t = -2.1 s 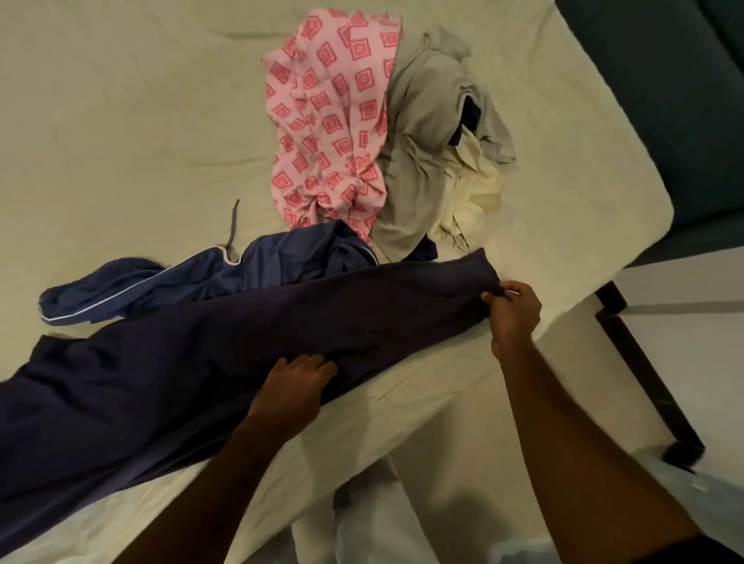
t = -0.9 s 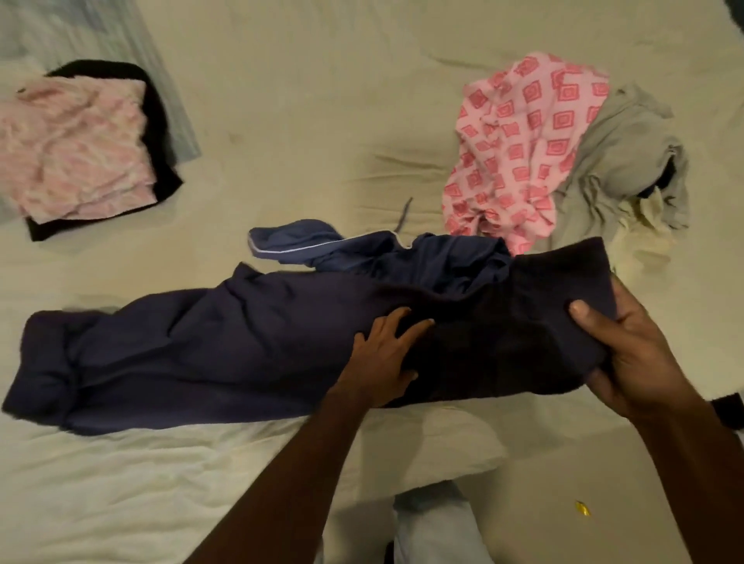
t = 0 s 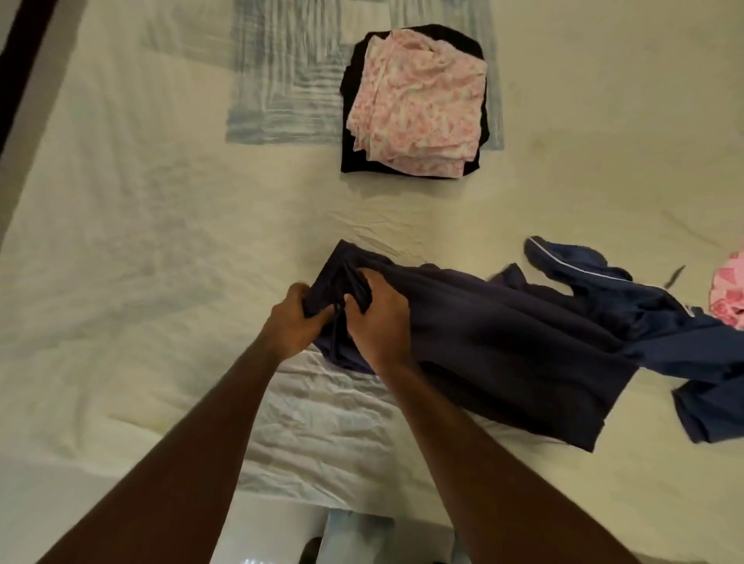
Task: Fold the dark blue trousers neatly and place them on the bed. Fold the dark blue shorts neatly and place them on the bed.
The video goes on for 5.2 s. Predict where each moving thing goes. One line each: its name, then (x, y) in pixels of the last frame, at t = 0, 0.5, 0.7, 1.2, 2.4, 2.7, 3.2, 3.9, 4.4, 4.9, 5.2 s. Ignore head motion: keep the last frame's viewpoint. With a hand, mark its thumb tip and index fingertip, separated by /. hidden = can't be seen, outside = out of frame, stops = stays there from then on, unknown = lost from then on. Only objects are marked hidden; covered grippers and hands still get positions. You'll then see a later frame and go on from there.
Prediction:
dark navy trousers: (471, 343) (450, 349) (449, 346) (439, 346) (416, 338) (414, 347) (416, 296) (400, 106) (388, 102) stops
blue shorts with white piping: (657, 320) (657, 320) (657, 320) (657, 320) (657, 320) (657, 320) (657, 320) (657, 320) (682, 337) (694, 357) outside
left hand: (334, 309)/(315, 304) (306, 331)/(315, 317) (324, 301)/(312, 287) (455, 369)/(479, 298) (369, 294)/(353, 319) (411, 330)/(351, 313) (401, 259)/(386, 229) (399, 105)/(389, 65) (540, 284)/(541, 258) (657, 337)/(649, 322) outside
right hand: (348, 293)/(361, 269) (296, 317)/(314, 291) (360, 295)/(357, 285) (571, 365)/(584, 373) (350, 335)/(360, 291) (472, 339)/(509, 341) (480, 304)/(500, 264) (455, 131)/(466, 107) (576, 289)/(609, 274) (673, 405)/(678, 376) outside

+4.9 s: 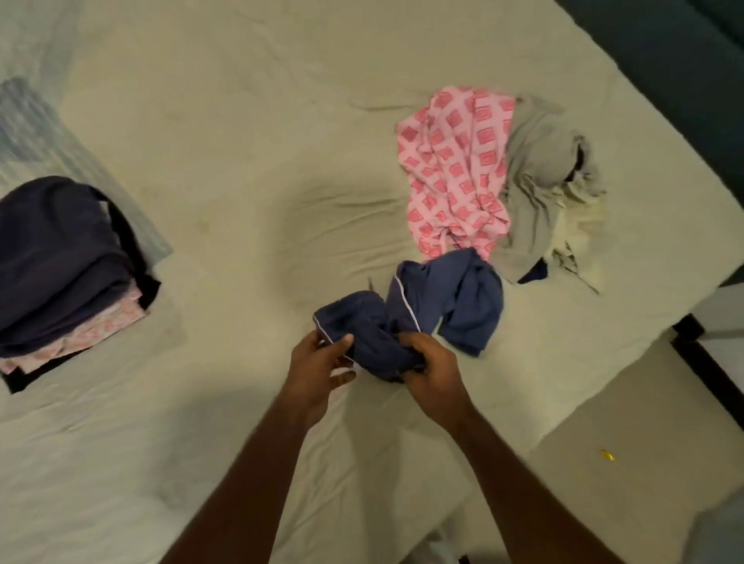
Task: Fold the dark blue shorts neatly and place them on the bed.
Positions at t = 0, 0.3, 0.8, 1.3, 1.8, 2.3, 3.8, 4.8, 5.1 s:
blue shorts with white piping: (407, 314) (448, 308) (448, 316) (440, 328) (446, 325) (563, 345) outside (450, 333) (450, 323)
left hand: (351, 338)/(343, 327) (446, 354)/(434, 326) (450, 384)/(450, 358) (430, 376)/(412, 346) (413, 373)/(421, 338) (466, 341)/(463, 317) unknown
right hand: (408, 371)/(395, 346) (452, 365)/(462, 338) (485, 381)/(483, 373) (499, 405)/(504, 397) (503, 408)/(508, 399) outside unknown

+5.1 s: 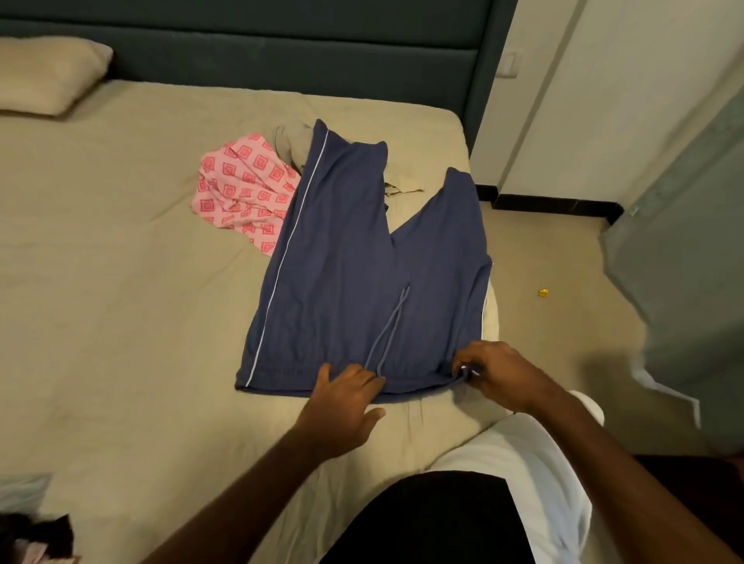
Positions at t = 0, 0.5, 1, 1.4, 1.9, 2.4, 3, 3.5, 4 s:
blue shorts with white piping: (366, 279) (326, 257) (318, 264) (330, 273) (324, 349) (338, 341) (349, 312) (325, 304) (326, 332)
left hand: (380, 415)/(378, 390) (262, 378)/(245, 370) (233, 371)/(232, 376) (259, 366)/(243, 377) (210, 494)/(192, 496) (331, 362)/(304, 331) (360, 206)/(373, 224) (314, 246)/(310, 247) (329, 285)/(312, 268)
right hand: (467, 377)/(452, 373) (332, 314)/(313, 322) (261, 368)/(242, 348) (339, 349)/(368, 339) (329, 492)/(336, 484) (414, 313)/(417, 313) (449, 209)/(448, 205) (324, 204)/(326, 196) (363, 271)/(379, 272)

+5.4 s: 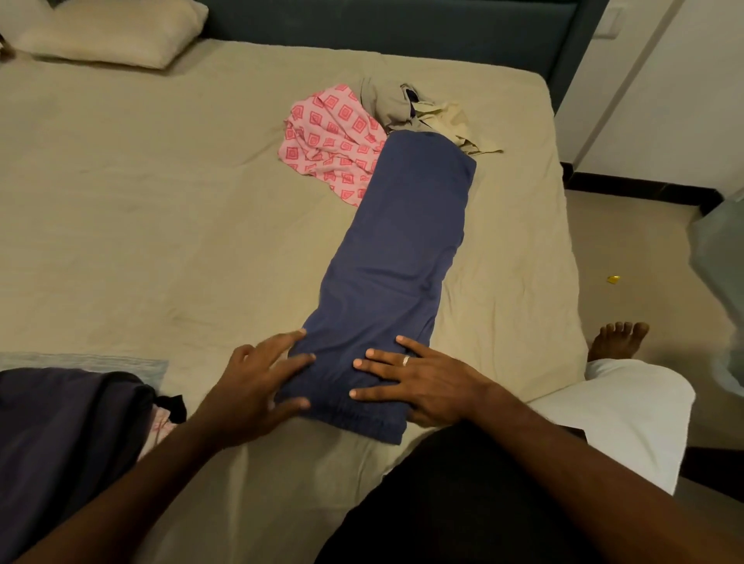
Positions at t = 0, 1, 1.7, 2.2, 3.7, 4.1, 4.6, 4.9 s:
blue shorts with white piping: (389, 279) (394, 296) (397, 272) (401, 273) (404, 285) (404, 284) (413, 279) (412, 286)
left hand: (310, 397)/(309, 354) (288, 319)/(330, 307) (384, 161)/(388, 165) (382, 221)/(360, 215) (351, 294)/(367, 270) (367, 209)/(386, 235) (390, 227)/(375, 217) (404, 228)/(370, 245)
right hand: (394, 408)/(356, 387) (422, 312)/(398, 303) (450, 188)/(454, 183) (436, 216)/(465, 194) (451, 308)/(445, 306) (486, 253)/(468, 248) (467, 260)/(486, 241) (464, 250)/(478, 268)

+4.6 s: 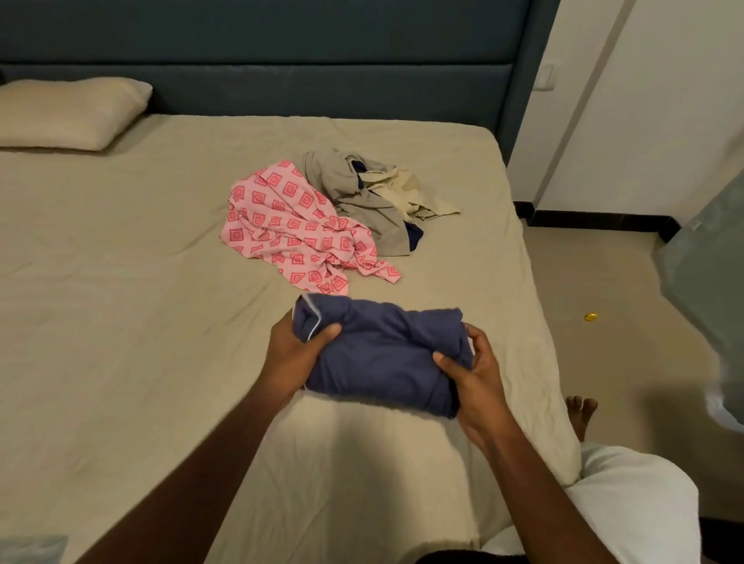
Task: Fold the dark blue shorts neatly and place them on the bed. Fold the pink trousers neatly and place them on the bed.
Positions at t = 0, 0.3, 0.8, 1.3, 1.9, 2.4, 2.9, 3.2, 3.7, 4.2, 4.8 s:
blue shorts with white piping: (381, 355) (382, 360) (299, 370) outside outside outside hidden hidden hidden hidden hidden
pink diamond-patterned trousers: (300, 227) (300, 227) (300, 227) (300, 227) (300, 227) (300, 227) (300, 228) (298, 256) (321, 319) (365, 427) (376, 347)
left hand: (339, 328)/(323, 314) (357, 323)/(324, 338) (231, 405)/(203, 379) unknown
right hand: (430, 357)/(449, 331) (426, 343)/(445, 357) (315, 382)/(314, 349) outside outside (309, 306)/(306, 306) (345, 292)/(344, 287) (375, 404)/(373, 407) (346, 359)/(359, 332) (389, 449)/(384, 427) (440, 288)/(443, 255)

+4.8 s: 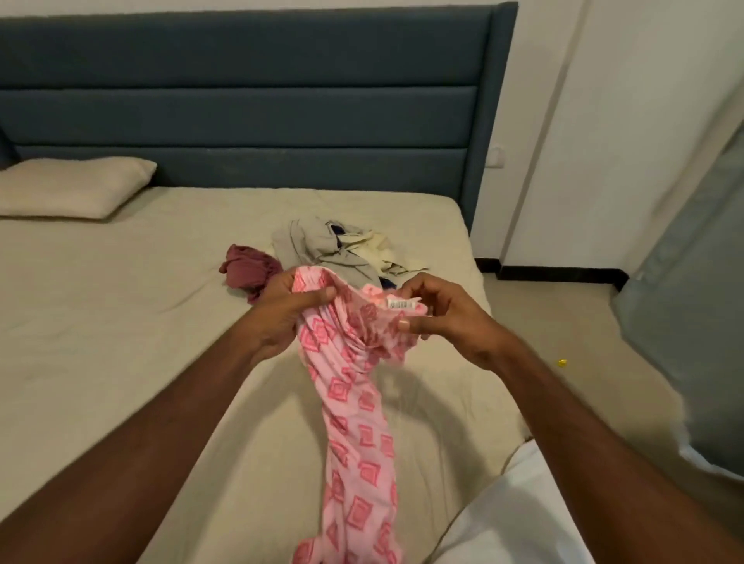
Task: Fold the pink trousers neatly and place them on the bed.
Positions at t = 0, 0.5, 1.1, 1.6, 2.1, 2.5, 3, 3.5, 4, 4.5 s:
pink diamond-patterned trousers: (349, 384) (357, 376) (352, 455) (350, 441) (397, 311) (438, 278) (415, 231) (428, 148) (424, 127) (442, 183)
left hand: (344, 300)/(336, 288) (323, 315)/(332, 303) (295, 438)/(275, 448) (291, 363)/(333, 368) (359, 283)/(348, 279) (339, 160)/(349, 161) outside/(303, 28) outside outside outside/(268, 1)
right hand: (397, 327)/(399, 301) (453, 327)/(428, 314) (454, 453)/(421, 411) (392, 392)/(368, 370) (534, 181)/(493, 176) (571, 122)/(586, 125) (622, 77)/(618, 95) outside outside outside

